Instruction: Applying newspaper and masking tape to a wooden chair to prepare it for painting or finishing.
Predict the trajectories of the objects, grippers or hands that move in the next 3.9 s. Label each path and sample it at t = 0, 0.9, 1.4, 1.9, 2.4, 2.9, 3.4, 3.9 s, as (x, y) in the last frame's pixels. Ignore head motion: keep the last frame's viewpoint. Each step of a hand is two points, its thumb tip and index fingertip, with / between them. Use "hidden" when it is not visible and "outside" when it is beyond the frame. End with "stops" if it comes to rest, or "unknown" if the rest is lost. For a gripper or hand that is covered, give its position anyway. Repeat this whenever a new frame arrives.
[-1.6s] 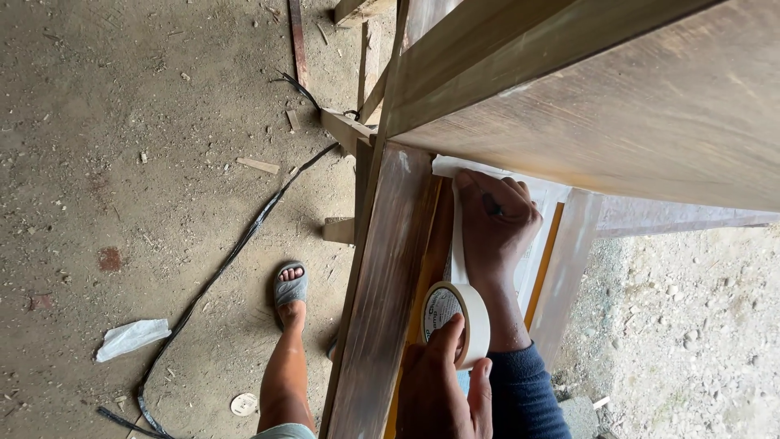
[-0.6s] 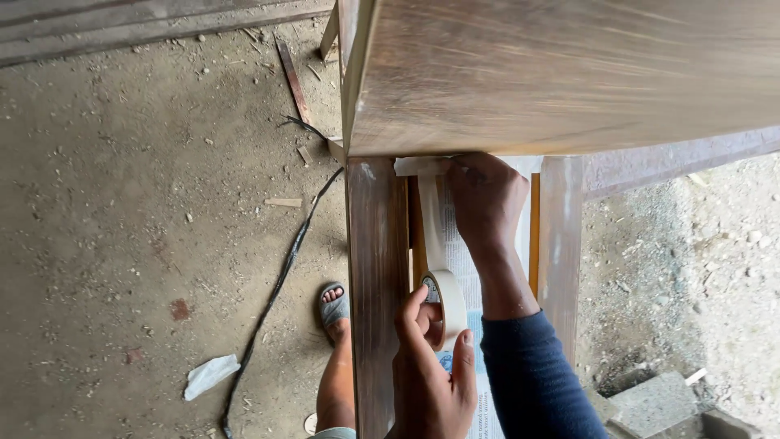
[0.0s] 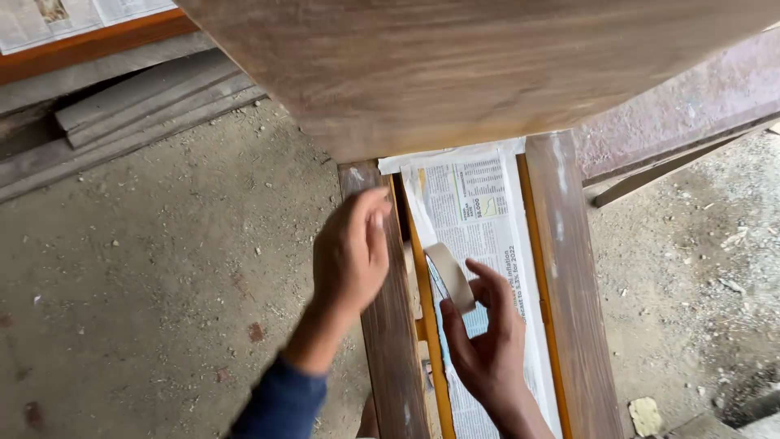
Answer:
roll of masking tape: (448, 279) (438, 291) (443, 277) (440, 275) (436, 267) (447, 277) (454, 338) (455, 329)
left hand: (380, 214)/(384, 193) (403, 154)/(421, 132) (411, 150)/(423, 127) (411, 145)/(424, 126) (440, 181)/(426, 122) (439, 220)/(424, 132) (443, 208)/(430, 131) (449, 207)/(437, 141)
right hand: (447, 299)/(470, 263) (426, 284)/(443, 247) (420, 257)/(439, 248) (416, 253)/(440, 250) (414, 250)/(431, 251) (434, 300)/(467, 261) (436, 322)/(450, 299) (435, 316)/(452, 296)

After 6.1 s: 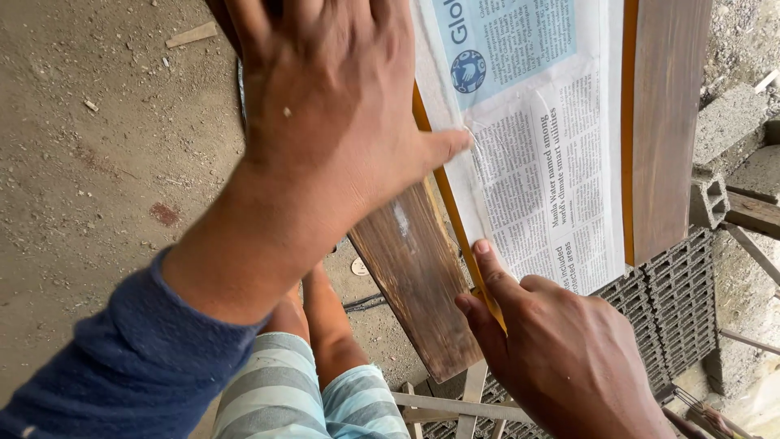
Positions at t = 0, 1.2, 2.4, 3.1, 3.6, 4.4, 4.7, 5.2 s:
roll of masking tape: hidden (521, 396) (499, 337) (489, 321) (485, 325) (478, 331) (471, 320) (465, 335)
right hand: (462, 308)/(482, 246) (502, 377)/(511, 340) (475, 324)/(482, 289) (468, 315)/(477, 292) (476, 321)/(489, 307) (459, 338)/(468, 311) (469, 339)/(467, 324) (459, 339)/(453, 318)

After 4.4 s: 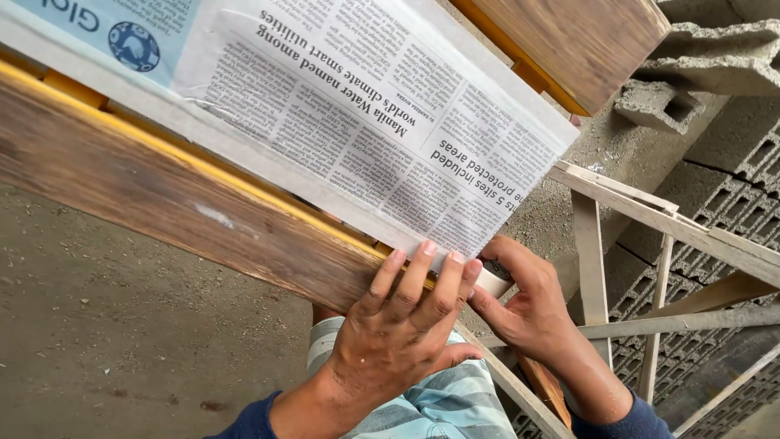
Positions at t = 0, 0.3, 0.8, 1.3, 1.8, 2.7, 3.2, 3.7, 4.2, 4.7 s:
roll of masking tape: (492, 276) (477, 264) (487, 278) (473, 237) (618, 286) outside outside outside (473, 311) (457, 349)
left hand: (482, 350)/(468, 259) (451, 309)/(434, 293) (422, 280)/(398, 296) (402, 280)/(386, 306) (415, 299)/(381, 307) outside outside outside (216, 405)/(222, 387) (288, 431)/(244, 379)
right hand: (464, 287)/(473, 257) (473, 286)/(469, 270) (438, 286)/(431, 266) (420, 289)/(415, 277) (584, 292)/(587, 284) outside outside outside (485, 275)/(532, 220) (490, 288)/(506, 283)

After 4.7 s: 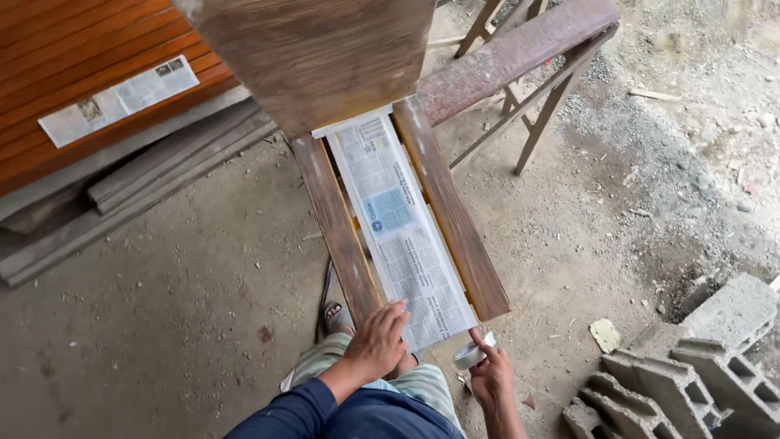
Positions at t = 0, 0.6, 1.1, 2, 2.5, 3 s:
roll of masking tape: (472, 354) (516, 424) (499, 314) (462, 77) (446, 74) (459, 98)
left hand: (407, 343)/(406, 311) (402, 261)/(418, 222) (359, 180)/(360, 140) (383, 236)/(337, 221) (422, 319)/(377, 317) (424, 334)/(381, 343)
right hand: (486, 342)/(492, 344) (537, 415)/(537, 418) unknown

